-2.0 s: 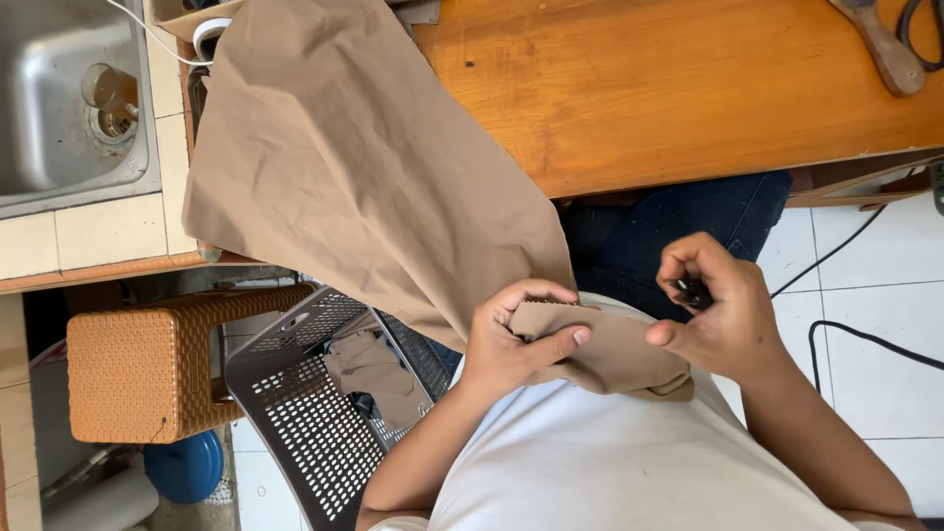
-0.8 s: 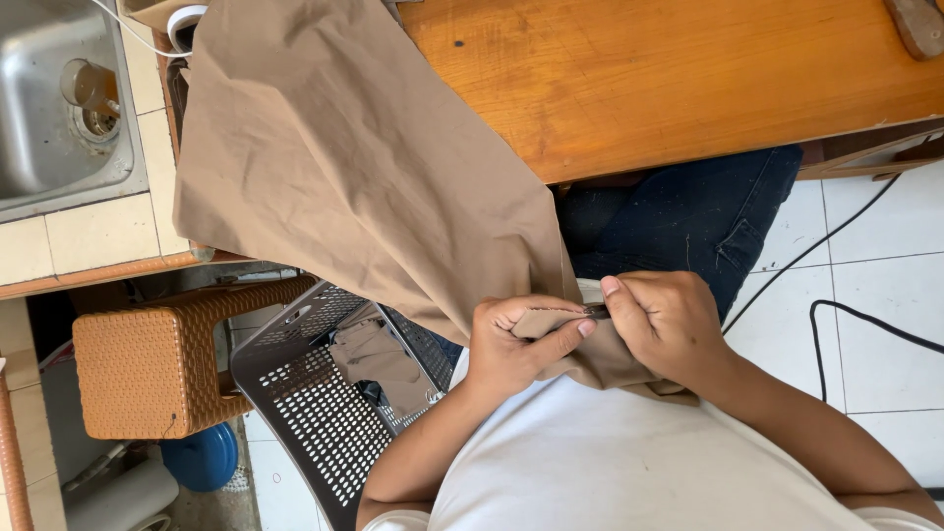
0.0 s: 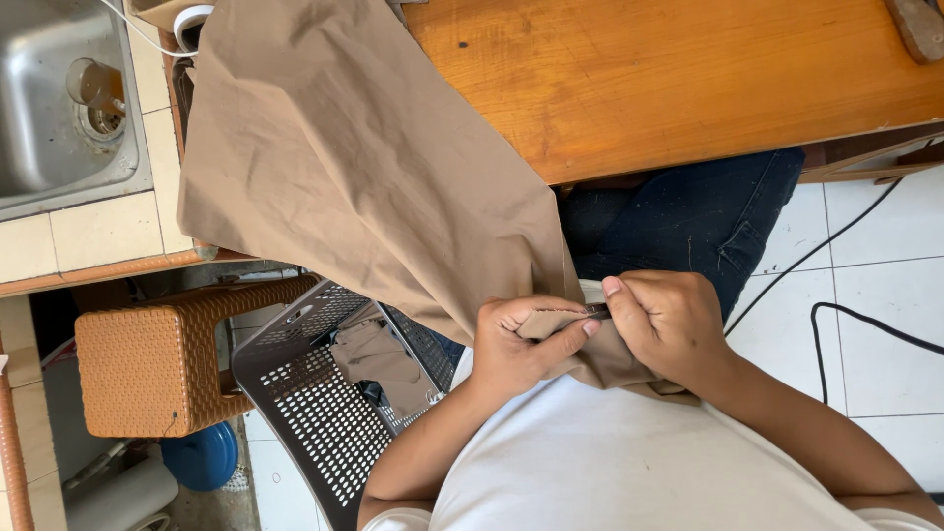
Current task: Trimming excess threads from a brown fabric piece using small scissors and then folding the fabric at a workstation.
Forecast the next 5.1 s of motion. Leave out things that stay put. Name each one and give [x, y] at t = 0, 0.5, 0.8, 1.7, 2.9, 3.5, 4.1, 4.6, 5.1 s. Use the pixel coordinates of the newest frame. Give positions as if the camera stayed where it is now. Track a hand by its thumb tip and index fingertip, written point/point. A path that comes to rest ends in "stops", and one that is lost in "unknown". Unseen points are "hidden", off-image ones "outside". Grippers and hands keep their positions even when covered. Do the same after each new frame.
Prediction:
left hand: [592, 325]/[585, 313] [593, 326]/[586, 314] [593, 326]/[586, 315] [596, 327]/[589, 315] [593, 325]/[591, 327] [596, 320]/[590, 329] [597, 325]/[592, 335] stops

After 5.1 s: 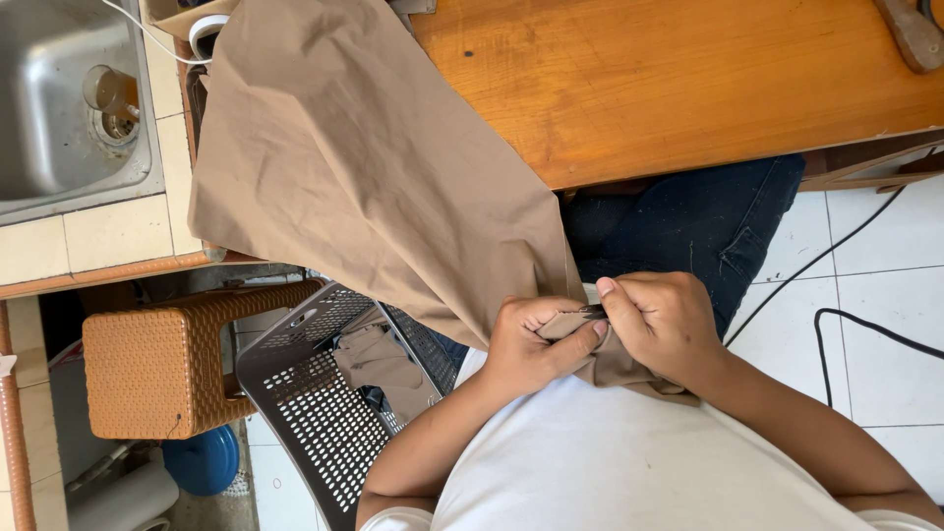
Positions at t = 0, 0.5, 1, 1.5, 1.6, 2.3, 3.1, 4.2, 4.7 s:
large brown fabric piece: [406, 202] [404, 202] [401, 204] [386, 209] [385, 209] [396, 207] [405, 203] stops
small black thread snips: [596, 311] [592, 311] [627, 316] [674, 363] [675, 357] [659, 310] [601, 320] stops
left hand: [600, 328]/[596, 333] [602, 325]/[600, 331] [566, 320]/[578, 301] [560, 340]/[538, 327] [556, 350]/[528, 346] [603, 330]/[529, 353] [593, 332]/[527, 351] stops
right hand: [609, 271]/[639, 331] [607, 272]/[634, 332] [574, 340]/[588, 310] [619, 375]/[619, 386] [622, 367]/[624, 379] [653, 335]/[626, 297] [626, 281]/[637, 320] [625, 279]/[638, 322] [625, 274]/[644, 325]

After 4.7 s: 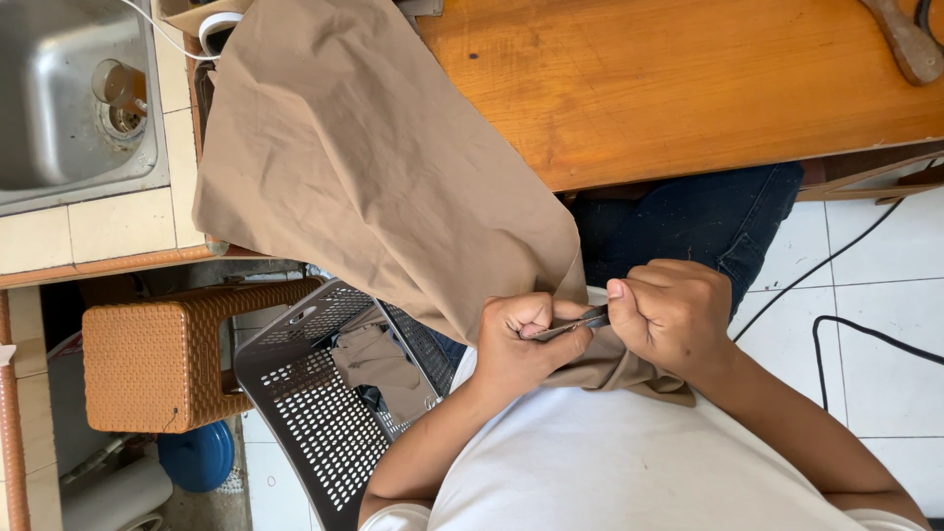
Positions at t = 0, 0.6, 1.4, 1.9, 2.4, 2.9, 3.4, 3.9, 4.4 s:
left hand: [588, 328]/[521, 343] [591, 330]/[525, 344] [592, 330]/[529, 339] [591, 317]/[539, 319] [598, 326]/[543, 300] [595, 324]/[556, 309] stops
right hand: [623, 272]/[640, 323] [622, 271]/[646, 326] [609, 269]/[641, 328] [627, 254]/[656, 323] [614, 260]/[648, 322] [603, 261]/[642, 324] [604, 264]/[642, 326] [603, 270]/[626, 331] [601, 269]/[623, 331]

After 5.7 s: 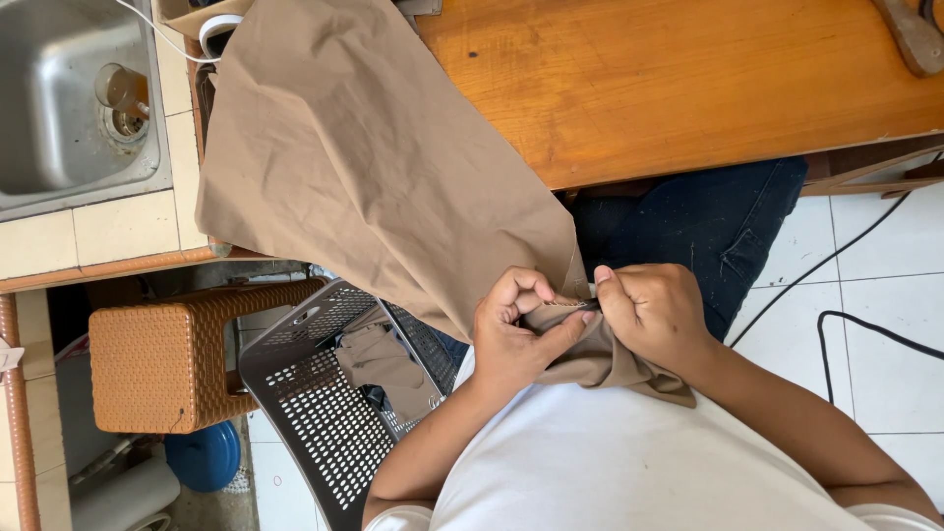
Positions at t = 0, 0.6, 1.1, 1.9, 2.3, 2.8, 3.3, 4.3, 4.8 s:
large brown fabric piece: [410, 199] [408, 202] [408, 201] [408, 200] [407, 201] [398, 202] [376, 207] [395, 200] [393, 199]
small black thread snips: [592, 304] [588, 305] [586, 305] [583, 308] [591, 299] [648, 307] [701, 370] [748, 303] [747, 295]
left hand: [591, 318]/[554, 303] [590, 319]/[553, 304] [590, 321]/[554, 306] [593, 322]/[557, 306] [576, 319]/[549, 293] [564, 299]/[528, 273] [569, 363]/[540, 302] [553, 294]/[573, 263] [503, 225]/[502, 223]
right hand: [607, 261]/[637, 322] [602, 264]/[631, 323] [602, 265]/[628, 325] [597, 270]/[611, 328] [610, 260]/[627, 321] [595, 311]/[589, 304] [624, 376]/[612, 386] [694, 301]/[685, 307] [691, 288]/[702, 301]

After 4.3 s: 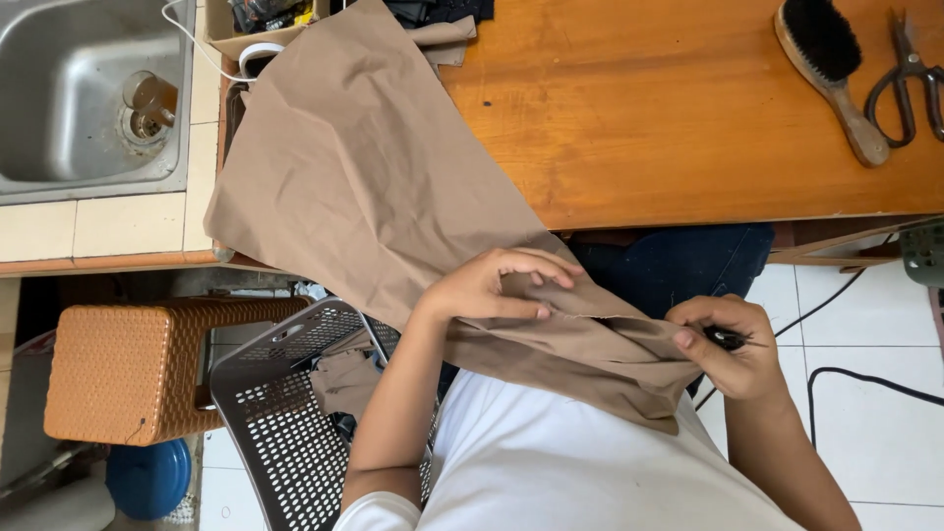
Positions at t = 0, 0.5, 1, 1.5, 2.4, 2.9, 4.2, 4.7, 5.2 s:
small black thread snips: [723, 336] [722, 331] [720, 351] [716, 358] [703, 332] [615, 327] stops
left hand: [551, 316]/[572, 289] [514, 247]/[511, 247] [519, 272]/[513, 299] [569, 314]/[525, 329] [592, 332]/[528, 327] [613, 339]/[550, 345] [606, 336]/[547, 350] stops
right hand: [677, 332]/[668, 337] [673, 322]/[682, 334] [676, 345]/[686, 358] [668, 350]/[677, 364] [707, 354]/[655, 306] [628, 291]/[650, 350] stops

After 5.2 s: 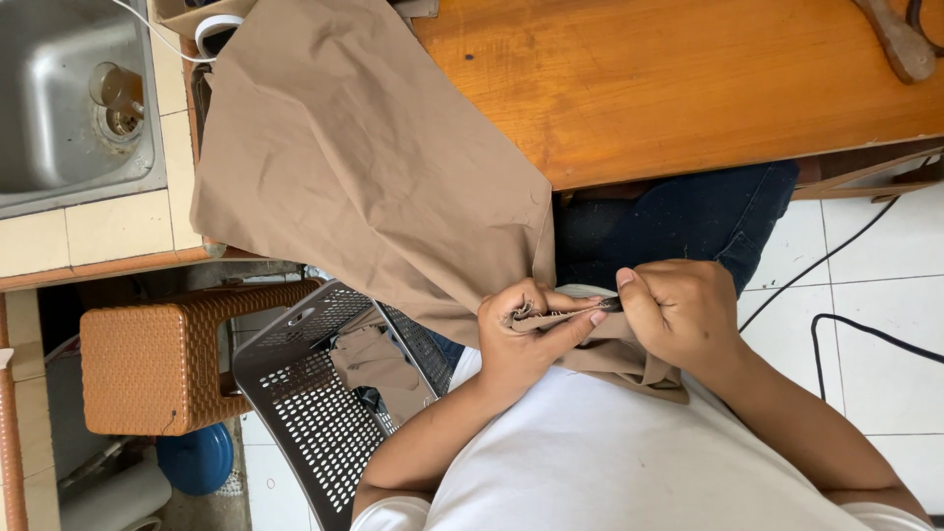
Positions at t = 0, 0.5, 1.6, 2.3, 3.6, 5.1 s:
left hand: [607, 313]/[543, 336] [606, 314]/[541, 334] [610, 317]/[550, 327] [609, 321]/[551, 327] [608, 322]/[554, 327] [596, 299]/[544, 313]
right hand: [631, 260]/[663, 326] [630, 258]/[661, 326] [623, 260]/[657, 324] [619, 257]/[649, 323] [617, 260]/[636, 323] [627, 248]/[646, 318]

